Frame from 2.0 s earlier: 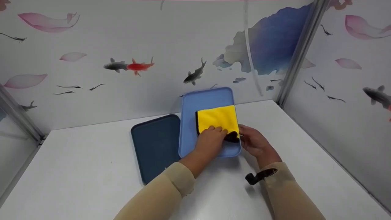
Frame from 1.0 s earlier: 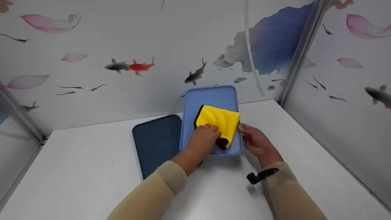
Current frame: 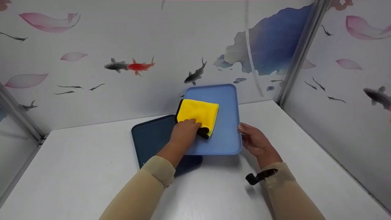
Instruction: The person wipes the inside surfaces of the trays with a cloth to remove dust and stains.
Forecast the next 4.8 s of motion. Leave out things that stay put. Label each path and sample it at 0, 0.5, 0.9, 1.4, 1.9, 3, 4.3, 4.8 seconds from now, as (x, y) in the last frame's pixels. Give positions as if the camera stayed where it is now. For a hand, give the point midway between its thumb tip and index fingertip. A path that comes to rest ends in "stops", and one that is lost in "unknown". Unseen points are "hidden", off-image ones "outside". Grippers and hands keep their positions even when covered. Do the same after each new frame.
yellow cloth with black trim: (197, 117) (196, 120) (197, 121) (198, 124) (202, 125) (223, 130) (208, 132) (199, 128)
left hand: (200, 129) (200, 131) (201, 132) (203, 135) (210, 136) (230, 143) (209, 144) (198, 142)

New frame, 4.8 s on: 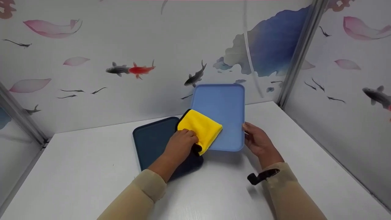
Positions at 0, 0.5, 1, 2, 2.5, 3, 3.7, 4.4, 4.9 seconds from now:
light blue tray: (218, 117) (218, 116) (217, 117) (214, 118) (213, 119) stops
yellow cloth with black trim: (199, 130) (196, 126) (195, 123) (194, 113) (194, 111) (192, 107) (198, 103) (215, 106) (218, 110)
left hand: (198, 143) (195, 139) (196, 135) (196, 123) (198, 120) (199, 115) (206, 112) (221, 116) (225, 121)

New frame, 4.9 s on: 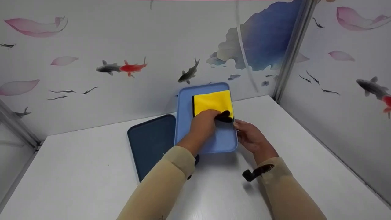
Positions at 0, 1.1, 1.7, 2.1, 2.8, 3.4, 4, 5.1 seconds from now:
light blue tray: (205, 117) (208, 116) (210, 115) (211, 115) (210, 115) (218, 115) (226, 124) (233, 127)
yellow cloth with black trim: (213, 106) (213, 121) (200, 125) (193, 125) (167, 129) (133, 136) (122, 135) (122, 137)
left hand: (219, 117) (214, 134) (201, 140) (192, 139) (156, 126) (122, 133) (109, 134) (108, 136)
right hand: (234, 122) (237, 121) (238, 121) (238, 120) (239, 119) (247, 114) (252, 120) (259, 123)

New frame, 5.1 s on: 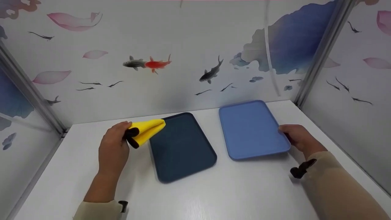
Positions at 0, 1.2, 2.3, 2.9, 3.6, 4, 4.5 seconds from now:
right hand: (280, 128) (280, 133) (261, 120) (230, 122) (212, 127) (209, 133) (209, 139)

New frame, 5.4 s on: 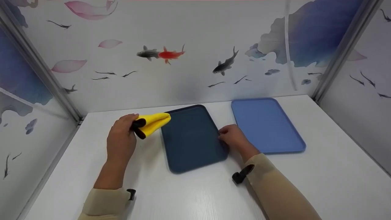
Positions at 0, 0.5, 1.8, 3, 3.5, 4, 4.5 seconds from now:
dark teal tray: (193, 137) (193, 138) (192, 137) (198, 129) (200, 126) (202, 124) (203, 122)
yellow cloth with black trim: (151, 124) (150, 124) (150, 124) (150, 124) (164, 118) (178, 124) (176, 129)
left hand: (139, 121) (138, 121) (139, 121) (139, 122) (152, 115) (171, 122) (181, 139)
right hand: (222, 134) (221, 133) (219, 133) (228, 130) (231, 127) (233, 126) (234, 126)

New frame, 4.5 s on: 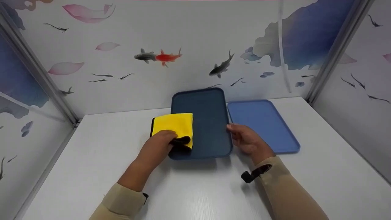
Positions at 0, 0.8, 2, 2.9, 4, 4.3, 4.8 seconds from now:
yellow cloth with black trim: (173, 131) (175, 133) (187, 137) (208, 133) (202, 136) (196, 137) (187, 137)
left hand: (178, 141) (185, 148) (202, 151) (226, 148) (215, 153) (209, 153) (195, 154)

